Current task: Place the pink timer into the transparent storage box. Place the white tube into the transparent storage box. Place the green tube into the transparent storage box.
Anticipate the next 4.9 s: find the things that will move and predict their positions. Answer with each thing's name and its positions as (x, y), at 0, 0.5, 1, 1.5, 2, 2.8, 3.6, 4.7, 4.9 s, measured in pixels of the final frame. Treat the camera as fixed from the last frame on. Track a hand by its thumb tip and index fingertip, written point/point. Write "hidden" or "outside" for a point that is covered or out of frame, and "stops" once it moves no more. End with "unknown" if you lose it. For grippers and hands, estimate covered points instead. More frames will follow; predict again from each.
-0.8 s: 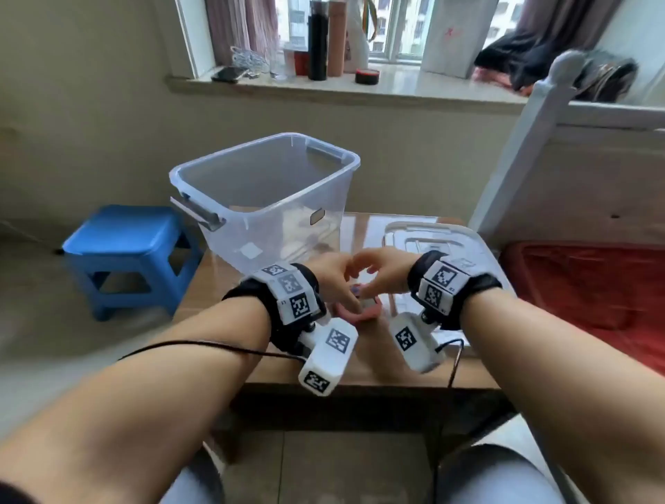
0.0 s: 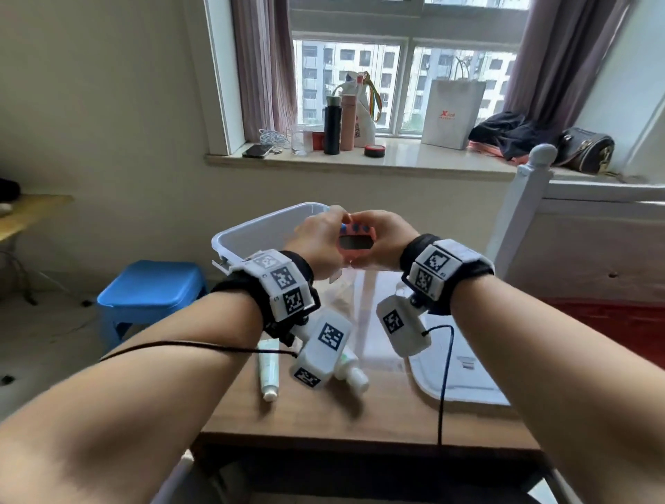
pink digital timer: (356, 240) (318, 276) (282, 309) stops
white tube with yellow-green label: (350, 371) (350, 371) (350, 371) (326, 348) (352, 286) (310, 246) hidden hidden (344, 293)
pale green tube: (269, 368) (269, 368) (269, 368) (269, 368) (269, 368) (269, 368) (269, 368) (324, 294) (320, 240)
left hand: (359, 257)/(351, 226) (293, 268)/(273, 241) (294, 255)/(297, 236) (338, 308)/(343, 303) (349, 278)/(355, 270) (300, 252)/(298, 227) (245, 262)/(214, 268) (336, 286)/(318, 306) (325, 238)/(315, 241)
right hand: (340, 263)/(343, 234) (292, 263)/(286, 266) (322, 258)/(315, 244) (315, 362)/(338, 340) (357, 301)/(353, 282) (331, 267)/(306, 228) (314, 297)/(315, 255) (333, 307)/(327, 291) (324, 250)/(319, 233)

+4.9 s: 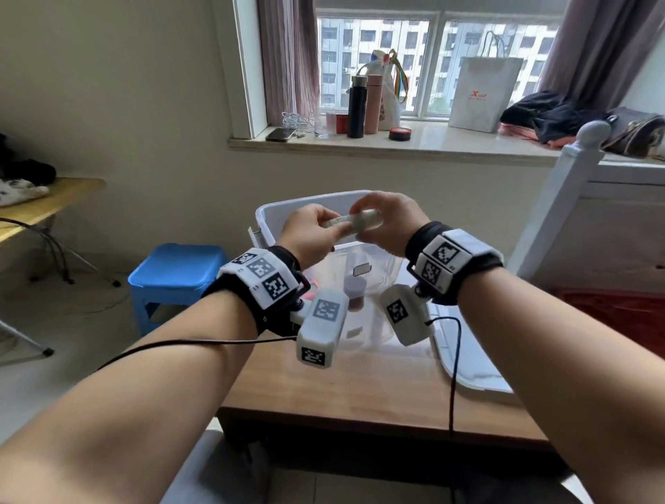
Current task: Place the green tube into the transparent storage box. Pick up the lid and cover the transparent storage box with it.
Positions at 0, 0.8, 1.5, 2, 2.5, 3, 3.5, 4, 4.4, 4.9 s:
pale green tube: (352, 221) (336, 284) stops
translucent box lid with handle: (478, 343) (478, 343) (525, 326) (532, 319) (564, 228) (435, 145) (341, 179) (334, 204) (344, 209) (347, 209)
left hand: (357, 220)/(346, 222) (332, 246)/(338, 244) (455, 311)/(452, 296) (478, 319)/(458, 300) (464, 251)/(450, 245) (348, 154)/(352, 169) (290, 213)/(288, 208) (286, 220)/(270, 233) (282, 233)/(269, 242) (283, 233)/(273, 240)
right hand: (355, 233)/(350, 215) (371, 248)/(354, 242) (542, 326)/(554, 315) (559, 334)/(557, 333) (549, 230)/(543, 217) (440, 208)/(428, 192) (391, 217)/(385, 205) (410, 235)/(393, 217) (417, 228)/(410, 232) (411, 233)/(420, 235)

